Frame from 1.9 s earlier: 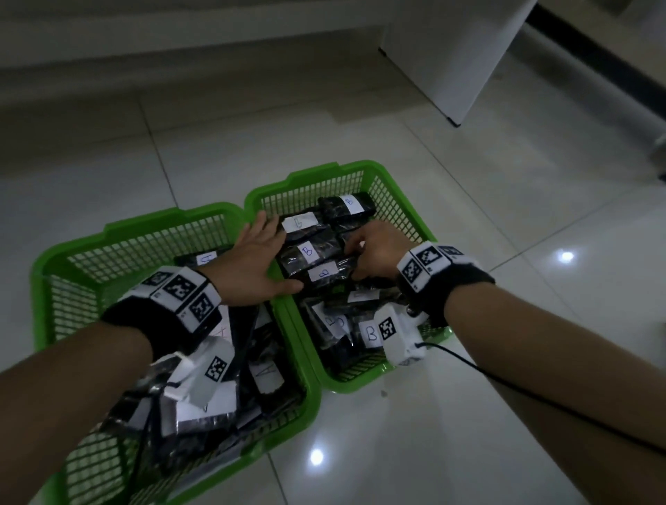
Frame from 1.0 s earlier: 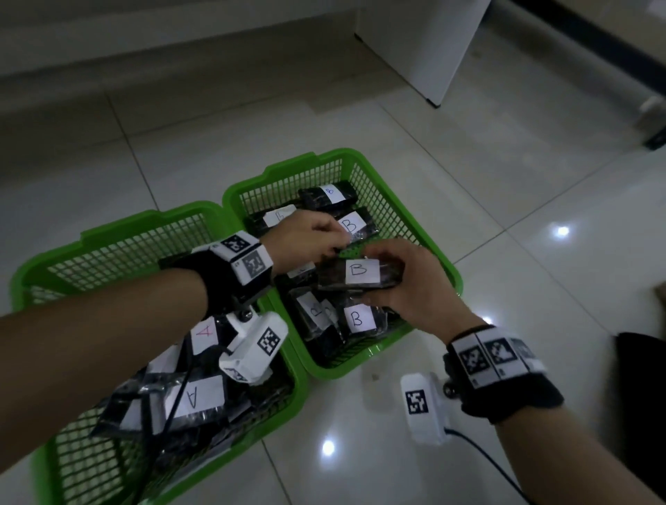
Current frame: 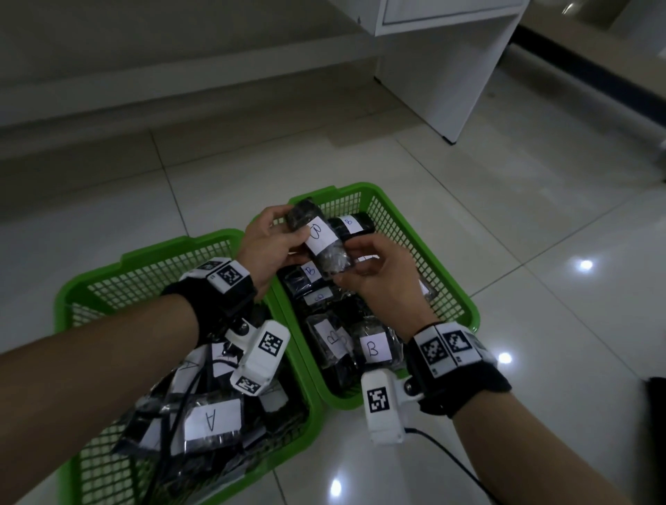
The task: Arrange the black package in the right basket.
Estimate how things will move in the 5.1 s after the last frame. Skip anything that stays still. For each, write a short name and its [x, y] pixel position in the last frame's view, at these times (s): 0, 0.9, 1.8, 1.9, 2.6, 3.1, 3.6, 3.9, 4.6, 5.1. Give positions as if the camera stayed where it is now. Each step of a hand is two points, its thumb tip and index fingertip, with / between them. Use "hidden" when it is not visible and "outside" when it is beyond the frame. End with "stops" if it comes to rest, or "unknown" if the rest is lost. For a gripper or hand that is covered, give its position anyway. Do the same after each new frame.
shiny black package with B label: hidden hidden hidden hidden [387, 295] [378, 270] [377, 251] [373, 245] [358, 243] [369, 242]
left hand: [310, 234]/[300, 214] [326, 256]/[320, 220] [287, 249]/[300, 229] [289, 244]/[301, 231] [348, 290]/[340, 291] [379, 240]/[378, 256] [359, 244]/[368, 234] [328, 259]/[322, 239] [317, 294]/[309, 248] [327, 273]/[323, 258]
right hand: [336, 281]/[348, 250] [363, 239]/[356, 230] [348, 258]/[353, 234] [350, 259]/[354, 236] [406, 310]/[406, 296] [395, 275]/[378, 257] [399, 271]/[384, 223] [393, 244]/[375, 227] [380, 245]/[371, 237] [355, 306]/[368, 298]

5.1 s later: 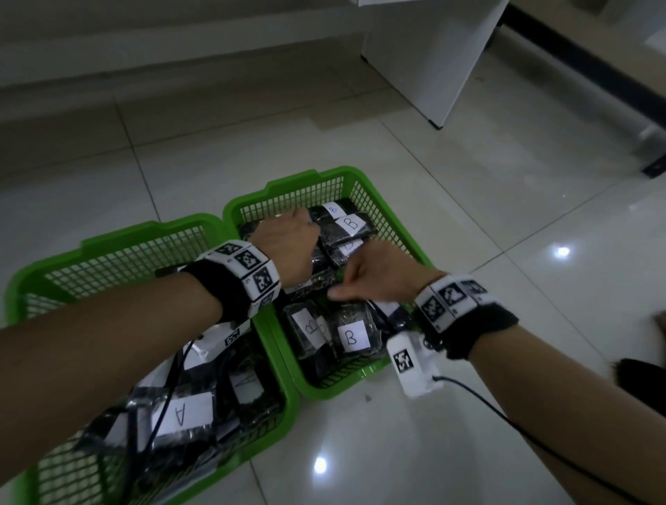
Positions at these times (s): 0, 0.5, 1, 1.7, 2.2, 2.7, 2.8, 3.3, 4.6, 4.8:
wide black package with B label: [354, 333] [389, 298] [383, 328] [318, 231] [314, 217] [293, 261] [293, 261] [302, 255] stops
plastic-wrapped black B package: [309, 329] [309, 329] [309, 329] [309, 329] [309, 329] [309, 329] [309, 329] [321, 339] [354, 209] [335, 208]
left hand: [306, 261]/[302, 244] [294, 287]/[299, 299] [325, 335]/[298, 313] [300, 218]/[301, 211] [300, 248]/[304, 240] [279, 240]/[265, 243] [288, 267]/[268, 252] [281, 268]/[279, 247] [296, 269]/[289, 230] [296, 273]/[285, 238]
right hand: [335, 294]/[348, 286] [383, 282]/[392, 285] [355, 330]/[370, 305] [353, 251]/[342, 242] [314, 242]/[331, 225] [315, 253]/[298, 246] [313, 256]/[300, 248] [323, 321]/[327, 311] [345, 231]/[368, 210] [343, 221]/[339, 195]

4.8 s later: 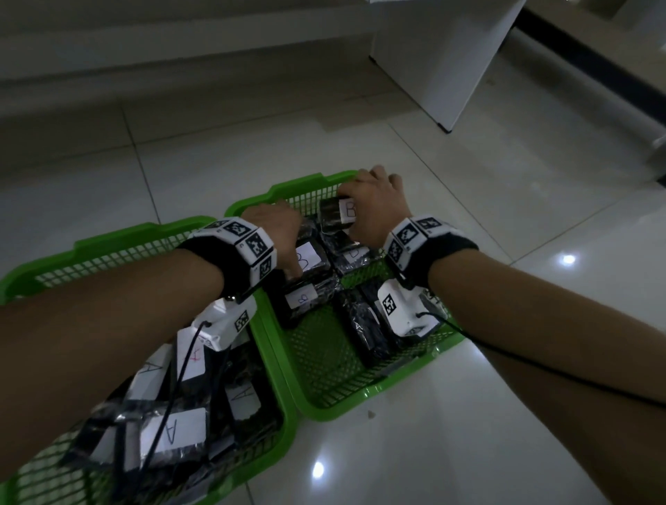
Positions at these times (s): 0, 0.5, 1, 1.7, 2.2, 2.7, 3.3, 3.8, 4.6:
long black package with white label: [365, 324] [365, 324] [365, 324] [361, 257] [289, 210] [283, 223] stops
rolled black package with blue B label: hidden hidden hidden [369, 333] [376, 307] [374, 254] [360, 245] [380, 236] [369, 260]
small black package with red B label: [435, 328] [435, 328] [435, 328] [435, 328] [435, 328] [435, 328] [435, 328] [435, 328] [453, 284]
left hand: [298, 280]/[287, 243] [301, 280]/[293, 232] [338, 290]/[339, 288] [364, 255]/[363, 216] [284, 207]/[267, 180] [280, 241]/[257, 218] [271, 245]/[264, 218] [381, 261]/[361, 230] [366, 288]/[346, 259]
right hand: [348, 227]/[344, 199] [355, 229]/[341, 215] [384, 309]/[365, 274] [392, 251]/[390, 231] [354, 299]/[367, 299] [353, 261]/[361, 239] [366, 268]/[366, 230] [391, 268]/[391, 232] [416, 295]/[428, 267]

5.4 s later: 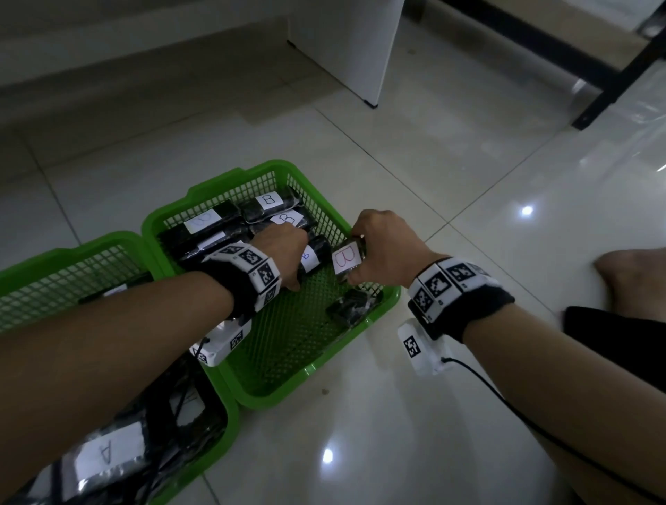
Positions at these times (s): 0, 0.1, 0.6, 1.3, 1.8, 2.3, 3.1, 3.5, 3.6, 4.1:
rolled black package with blue B label: [311, 256] [312, 256] [297, 266] stops
small black package with red B label: [348, 257] [349, 258] [375, 245] [339, 226] [299, 225] [278, 235] [269, 235] [248, 237] [248, 236] [243, 237]
small black package with black B label: [352, 306] [352, 306] [357, 310] [257, 235] [210, 237] [217, 254] [224, 269] stops
left hand: [299, 291]/[290, 258] [299, 293]/[289, 261] [337, 330]/[373, 292] [242, 254]/[261, 216] [203, 239]/[187, 222] [218, 264]/[200, 240] [208, 289]/[235, 261] [224, 278]/[204, 236] stops
right hand: [348, 279]/[359, 251] [349, 282]/[358, 250] [371, 279]/[384, 234] [362, 234]/[345, 198] [315, 231]/[304, 213] [279, 266]/[276, 221] [281, 253]/[265, 216] [257, 244]/[247, 223] [257, 249]/[247, 223] [265, 249]/[248, 220]

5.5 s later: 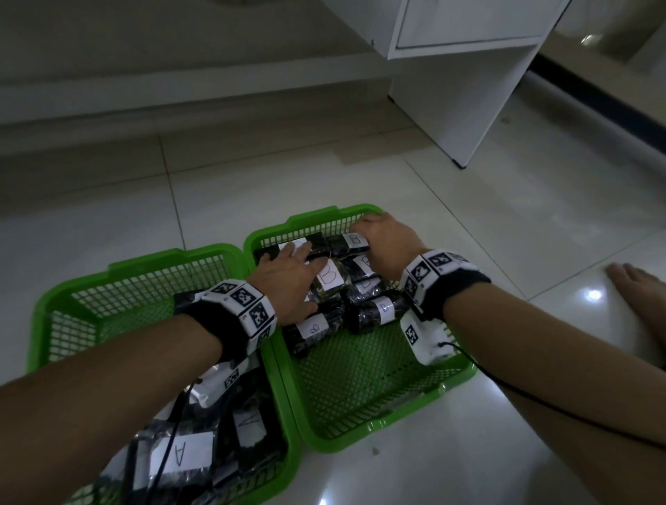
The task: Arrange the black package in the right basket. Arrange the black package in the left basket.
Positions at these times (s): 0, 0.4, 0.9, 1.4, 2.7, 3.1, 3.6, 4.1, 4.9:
flat black package with red A label: hidden hidden hidden hidden [206, 372] [204, 377] [201, 353] [91, 328] [62, 327]
black package with small blue A label: hidden hidden hidden hidden [198, 299] [198, 299] [198, 299] [198, 299] [189, 323]
left hand: [318, 305]/[324, 253] [317, 305]/[325, 257] [317, 304]/[324, 258] [315, 313]/[316, 249] [148, 308]/[124, 316] [148, 359]/[156, 362] [150, 373]/[162, 375] [62, 341]/[68, 358] [34, 354]/[57, 360]
right hand: [377, 253]/[354, 236] [362, 249]/[343, 233] [356, 240]/[343, 230] [343, 289]/[328, 260] [200, 330]/[198, 323] [198, 355]/[195, 340] [190, 332]/[199, 312] [208, 359]/[217, 330] [190, 302]/[183, 283]

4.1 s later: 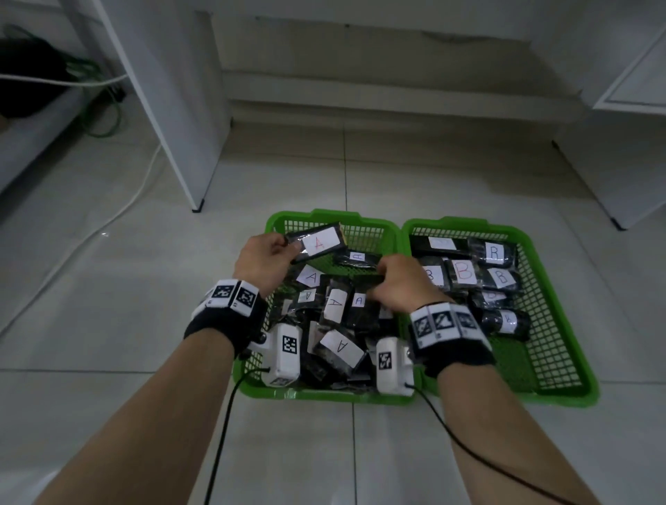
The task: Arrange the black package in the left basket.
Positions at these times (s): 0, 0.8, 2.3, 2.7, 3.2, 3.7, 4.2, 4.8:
flat black package with red A label: [317, 243] [300, 236] [278, 240] [279, 241] [282, 243] [283, 244] [274, 238] [276, 241]
black package with small blue A label: [357, 257] [365, 265] [310, 251] stops
shiny black package with A label: [309, 277] [309, 277] [309, 277] [309, 277] [309, 277] [309, 277] [316, 266] [359, 251]
narrow black package with A label: hidden hidden hidden hidden [350, 261] [328, 314] stops
left hand: [297, 244]/[293, 257] [278, 247]/[284, 257] [252, 248]/[262, 254] [253, 249]/[262, 255] [255, 249]/[263, 254] [255, 249]/[265, 252] [249, 249]/[260, 254] [247, 251]/[259, 255]
right hand: [368, 296]/[376, 279] [372, 251]/[368, 237] [328, 254]/[327, 252] [333, 263]/[320, 255] [362, 276]/[361, 268] [333, 289]/[338, 281] [321, 268]/[324, 264] [374, 241]/[369, 239]

